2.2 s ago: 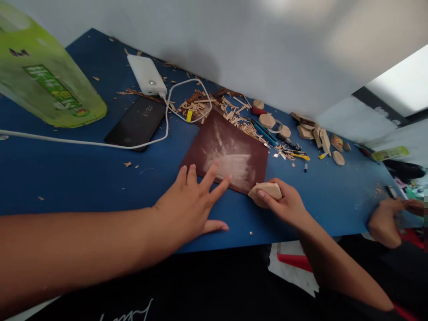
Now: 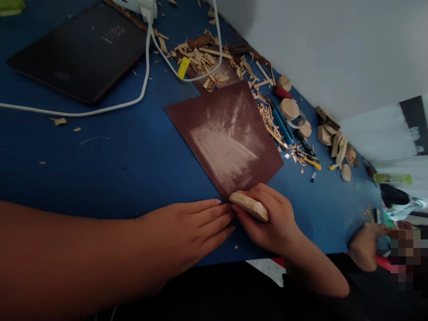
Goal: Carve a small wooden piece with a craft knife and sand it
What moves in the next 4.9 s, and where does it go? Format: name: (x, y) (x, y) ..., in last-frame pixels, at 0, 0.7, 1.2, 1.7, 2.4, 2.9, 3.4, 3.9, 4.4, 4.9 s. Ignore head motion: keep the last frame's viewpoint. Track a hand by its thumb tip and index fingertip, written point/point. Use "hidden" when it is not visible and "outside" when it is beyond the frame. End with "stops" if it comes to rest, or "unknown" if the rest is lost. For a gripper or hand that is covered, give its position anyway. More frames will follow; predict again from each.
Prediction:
small carved wooden piece: (249, 205) (261, 188) (257, 194) (284, 166) (277, 170) (272, 172) (284, 166) (288, 172) (287, 171) (288, 168)
left hand: (201, 263)/(236, 231) (193, 270)/(235, 230) (191, 272)/(236, 232) (188, 266)/(235, 232) (194, 268)/(237, 232) (187, 275)/(236, 232) (192, 267)/(238, 233) (195, 272)/(238, 235) (199, 267)/(239, 233) (198, 268)/(238, 234)
right hand: (240, 206)/(236, 195) (249, 192)/(249, 185) (250, 190)/(252, 184) (264, 174)/(270, 173) (260, 176)/(264, 174) (256, 179)/(260, 176) (275, 162)/(280, 157) (291, 164)/(279, 164) (293, 162)/(279, 164) (292, 171)/(292, 160)

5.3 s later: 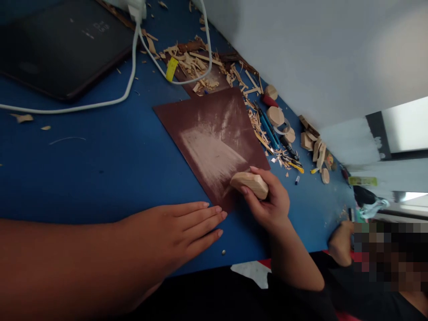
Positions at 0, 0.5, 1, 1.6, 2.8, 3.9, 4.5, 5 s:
small carved wooden piece: (250, 184) (228, 193) (224, 199) (225, 194) (238, 189) (255, 174) (251, 176) (251, 178)
left hand: (177, 280)/(224, 239) (175, 282)/(224, 236) (174, 284)/(224, 235) (175, 280)/(223, 235) (171, 277)/(223, 238) (171, 275)/(222, 236) (174, 274)/(224, 236) (202, 245)/(211, 199)
right hand: (242, 190)/(250, 169) (235, 203)/(230, 188) (235, 202)/(228, 189) (235, 195)/(230, 182) (238, 187)/(243, 165) (244, 182)/(258, 162) stops

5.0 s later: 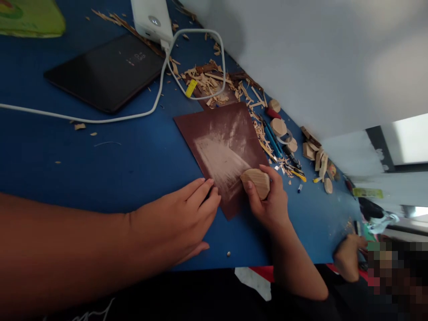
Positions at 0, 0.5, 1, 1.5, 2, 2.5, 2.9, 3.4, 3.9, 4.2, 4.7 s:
small carved wooden piece: (256, 183) (247, 205) (245, 203) (244, 206) (245, 199) (249, 196) (260, 174) (245, 192) (255, 175) (260, 170) (258, 174)
left hand: (211, 243)/(220, 201) (210, 242)/(217, 204) (209, 242)/(216, 202) (208, 243)/(213, 204) (207, 242)/(214, 204) (206, 245)/(213, 205) (206, 252)/(216, 205) (205, 248)/(216, 204) stops
right hand: (249, 186)/(261, 167) (239, 209)/(240, 189) (238, 208)/(239, 187) (239, 213)/(239, 192) (239, 206)/(238, 184) (242, 203)/(240, 182) (250, 182)/(255, 165) (245, 188)/(246, 170) (247, 182)/(253, 164) (251, 179)/(257, 161) (248, 182)/(254, 164)

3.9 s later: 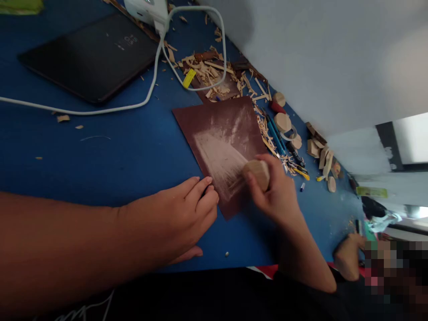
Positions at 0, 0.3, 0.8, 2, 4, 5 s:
small carved wooden piece: (257, 174) (262, 169) (260, 173) (252, 195) (270, 171) (251, 185)
left hand: (204, 250)/(216, 205) (203, 249)/(215, 205) (204, 250)/(216, 205) (204, 245)/(218, 202) (213, 268)/(258, 237) (205, 237)/(219, 217)
right hand: (248, 181)/(254, 163) (252, 178)/(260, 159) (249, 181)/(256, 162) (249, 193)/(251, 171) (261, 173)/(272, 157) (254, 184)/(255, 168)

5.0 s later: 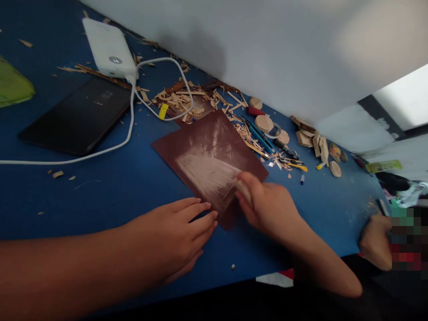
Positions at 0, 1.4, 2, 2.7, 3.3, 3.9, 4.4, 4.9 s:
small carved wooden piece: (243, 191) (245, 191) (239, 191) (256, 165) (261, 166) (262, 165) (235, 196) (231, 202)
right hand: (245, 189)/(243, 173) (243, 195)/(245, 175) (238, 189)/(240, 170) (246, 178)/(253, 162) (252, 178)/(259, 163) (253, 178)/(261, 163) (235, 194)/(236, 174) (232, 198)/(234, 176)

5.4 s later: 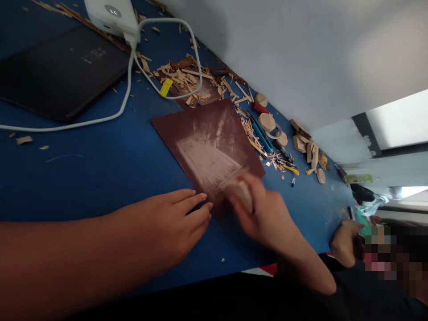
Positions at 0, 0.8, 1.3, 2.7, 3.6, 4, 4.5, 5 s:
small carved wooden piece: (239, 194) (234, 187) (228, 188) (234, 197) (256, 168) (244, 182) (242, 192) (241, 191)
right hand: (237, 197)/(240, 176) (232, 186)/(237, 166) (228, 185)/(234, 164) (235, 191)/(239, 171) (247, 180)/(254, 164) (242, 183)/(248, 165) (241, 189)/(245, 169) (238, 188)/(241, 169)

